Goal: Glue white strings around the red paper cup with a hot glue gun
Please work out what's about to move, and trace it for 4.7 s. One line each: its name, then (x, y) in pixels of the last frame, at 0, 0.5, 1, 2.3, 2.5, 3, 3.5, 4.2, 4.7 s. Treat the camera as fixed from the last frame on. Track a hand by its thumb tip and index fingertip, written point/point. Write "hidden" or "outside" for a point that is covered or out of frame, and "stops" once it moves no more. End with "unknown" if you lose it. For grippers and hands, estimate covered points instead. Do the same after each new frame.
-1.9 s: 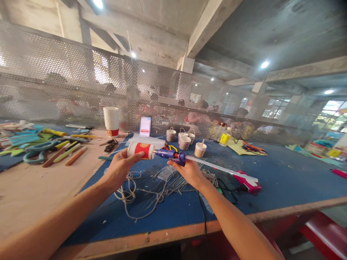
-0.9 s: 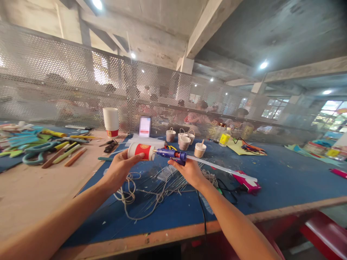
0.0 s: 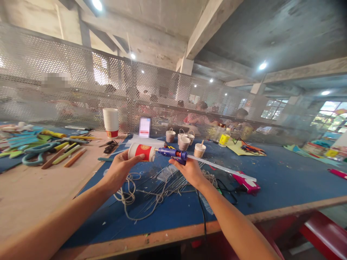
red and white paper cup: (142, 152) (142, 152) (141, 152) (143, 153) (144, 153) (143, 153) (147, 158) (150, 160) (150, 160)
left hand: (146, 154)/(145, 153) (146, 155)/(145, 154) (145, 153)/(145, 151) (147, 157)/(146, 154) (147, 155)/(147, 154) (147, 155)/(147, 154) (151, 159)/(151, 156) (154, 164)/(154, 160) (153, 164)/(153, 160)
right hand: (170, 161)/(170, 158) (170, 160)/(171, 157) (174, 155)/(175, 156) (176, 162)/(182, 167) (177, 161)/(181, 162) (157, 165)/(160, 161) (161, 157)/(163, 160) (162, 155)/(164, 158) (163, 155)/(165, 158)

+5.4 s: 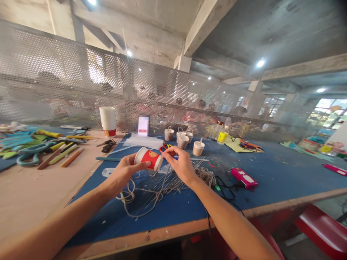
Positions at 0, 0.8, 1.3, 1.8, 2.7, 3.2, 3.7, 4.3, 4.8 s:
left hand: (152, 162)/(153, 159) (152, 162)/(153, 158) (152, 162)/(152, 158) (152, 161)/(153, 158) (150, 159)/(154, 154) stops

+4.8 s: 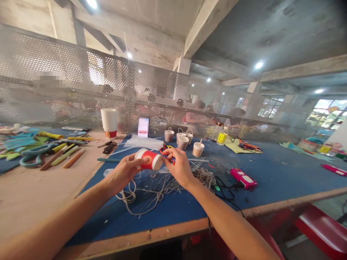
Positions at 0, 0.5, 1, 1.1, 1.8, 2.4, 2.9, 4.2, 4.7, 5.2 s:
blue hot glue gun: (172, 160) (172, 160) (172, 160) (172, 160) (181, 156) (183, 141) (205, 128) (180, 149) stops
left hand: (151, 158)/(151, 158) (149, 157)/(149, 156) (146, 157)/(146, 154) (146, 158)/(146, 154) (148, 157)/(147, 156) stops
right hand: (163, 159)/(163, 154) (160, 162)/(160, 161) (182, 147)/(182, 149) (183, 154)/(184, 158) (178, 161)/(184, 166) (179, 151)/(183, 151) (189, 144)/(192, 143) (171, 160)/(172, 155) stops

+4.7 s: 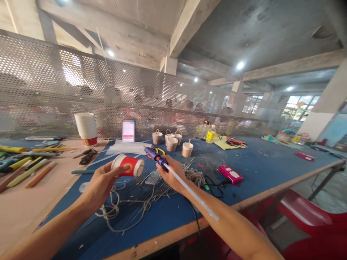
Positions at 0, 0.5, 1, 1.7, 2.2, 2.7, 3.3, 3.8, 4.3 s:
red and white paper cup: (128, 165) (128, 166) (128, 166) (129, 166) (128, 163) (122, 160) stops
blue hot glue gun: (157, 158) (157, 158) (157, 159) (157, 159) (161, 157) (155, 165) (154, 167) stops
left hand: (132, 166)/(128, 167) (131, 166)/(128, 167) (131, 167)/(128, 166) (130, 163)/(129, 166) (128, 164)/(128, 162) (124, 160)/(125, 156) (123, 158)/(125, 155) stops
right hand: (158, 165)/(159, 159) (158, 165)/(158, 160) (158, 166)/(158, 160) (157, 166)/(159, 160) (157, 165)/(157, 165) (153, 172)/(157, 173) (151, 175)/(156, 175) stops

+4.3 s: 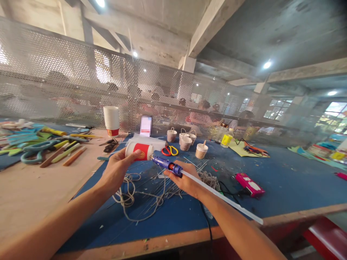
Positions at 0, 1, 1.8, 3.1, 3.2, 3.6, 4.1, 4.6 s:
blue hot glue gun: (169, 165) (169, 165) (171, 163) (173, 160) (173, 160) (174, 160) (183, 148) (183, 149)
left hand: (142, 150)/(143, 148) (143, 152)/(144, 149) (144, 153)/(145, 150) (145, 155)/(146, 153) (145, 155)/(146, 153) (145, 155)/(147, 154) (144, 154)/(144, 156) (143, 152)/(143, 154)
right hand: (165, 173)/(171, 173) (167, 171)/(173, 172) (168, 169)/(173, 172) (170, 167)/(174, 169) (170, 167)/(174, 169) (170, 166)/(174, 168) (179, 154)/(180, 161) (180, 154)/(180, 159)

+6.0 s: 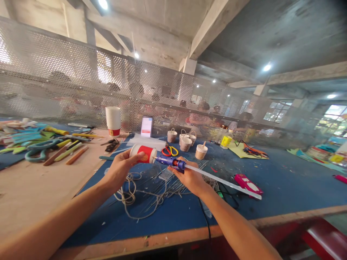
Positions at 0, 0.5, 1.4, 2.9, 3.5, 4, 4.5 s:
blue hot glue gun: (172, 162) (173, 162) (173, 161) (176, 157) (178, 155) (180, 154) (181, 150)
right hand: (170, 168)/(174, 168) (170, 168)/(175, 168) (171, 166)/(176, 165) (173, 163)/(178, 163) (175, 161)/(178, 160) (177, 159)/(179, 163) (178, 155)/(178, 161)

